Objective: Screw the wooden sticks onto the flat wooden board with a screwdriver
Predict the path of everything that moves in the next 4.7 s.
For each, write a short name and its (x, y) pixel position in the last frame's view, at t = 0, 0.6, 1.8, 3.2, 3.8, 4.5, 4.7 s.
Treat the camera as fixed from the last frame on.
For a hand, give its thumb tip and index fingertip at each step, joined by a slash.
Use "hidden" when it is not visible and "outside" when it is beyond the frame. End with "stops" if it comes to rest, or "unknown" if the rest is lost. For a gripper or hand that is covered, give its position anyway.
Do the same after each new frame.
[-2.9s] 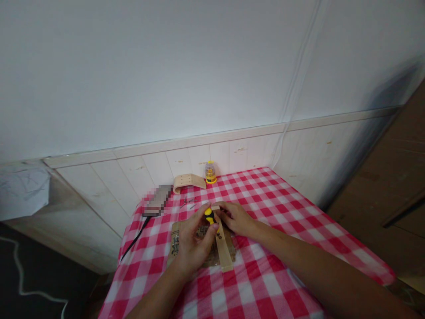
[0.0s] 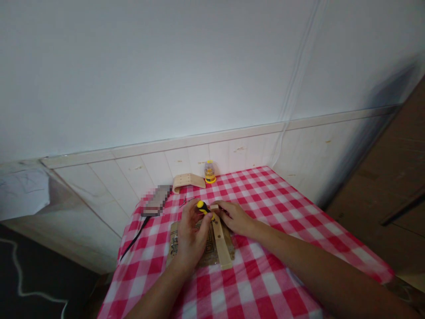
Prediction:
left hand: (209, 212)/(199, 200) (212, 214)/(202, 202) (210, 215)/(205, 200) stops

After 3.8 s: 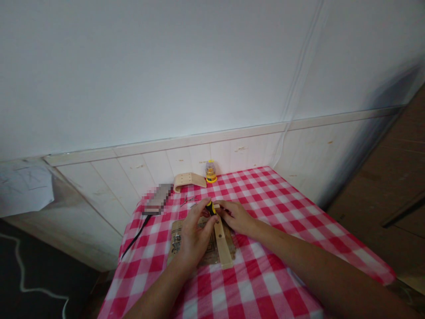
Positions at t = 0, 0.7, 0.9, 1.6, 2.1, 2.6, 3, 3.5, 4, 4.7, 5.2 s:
yellow and black screwdriver: (212, 208) (212, 208) (213, 208) (203, 206) (210, 207) (211, 209) (211, 209) (212, 210) (204, 208) (201, 206) (210, 209)
left hand: (214, 214)/(209, 198) (213, 214)/(208, 198) (212, 214)/(209, 198) (205, 211)/(194, 194) (210, 214)/(205, 196) (214, 214)/(209, 198) (212, 215)/(209, 199) (210, 216)/(210, 200) (206, 213)/(197, 196) (205, 210)/(195, 194) (212, 212)/(206, 198)

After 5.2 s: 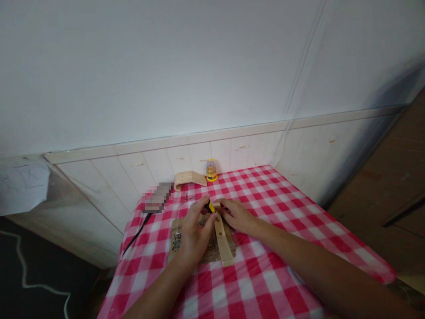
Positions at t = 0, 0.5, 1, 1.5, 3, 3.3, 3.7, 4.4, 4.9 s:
yellow and black screwdriver: (211, 207) (209, 208) (212, 207) (213, 207) (200, 205) (196, 203) (185, 198) (208, 194) (233, 197)
left hand: (213, 211)/(207, 197) (213, 211)/(207, 197) (214, 211)/(209, 194) (214, 212)/(210, 194) (206, 209)/(197, 196) (204, 207)/(194, 195) (191, 193)/(186, 194) (217, 194)/(209, 192) (209, 232)/(212, 213)
right hand: (217, 206)/(213, 210) (215, 206)/(211, 209) (215, 206)/(210, 207) (216, 206)/(210, 207) (217, 211)/(214, 210) (220, 210)/(214, 204) (235, 178)/(231, 179) (214, 204)/(203, 193) (238, 198)/(230, 196)

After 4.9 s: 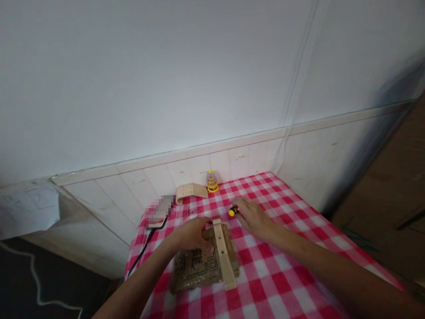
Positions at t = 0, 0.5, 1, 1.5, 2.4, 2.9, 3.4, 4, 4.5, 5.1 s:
yellow and black screwdriver: (234, 211) (242, 208) (254, 198) (253, 196) (249, 198) (246, 205) (247, 208) (245, 205) (246, 206) (245, 210)
plastic-wrapped wooden board with attached wooden stick: (205, 260) (203, 253) (221, 219) (223, 213) (227, 222) (228, 232) (231, 236) (228, 235) (229, 235) (231, 239)
left hand: (211, 251)/(214, 229) (203, 229)/(207, 228) (212, 221)/(203, 212) (210, 232)/(209, 215) (209, 240)/(210, 227) (208, 235)/(211, 224) (210, 243)/(213, 228) (205, 245)/(207, 236) (207, 242)/(208, 235) (204, 239)/(208, 239)
right hand: (239, 212)/(231, 210) (241, 209)/(237, 205) (248, 199)/(247, 199) (241, 203)/(238, 199) (237, 204)/(236, 203) (240, 214)/(237, 210) (241, 218)/(237, 215) (239, 216)/(235, 213) (239, 216)/(235, 213) (240, 219)/(240, 219)

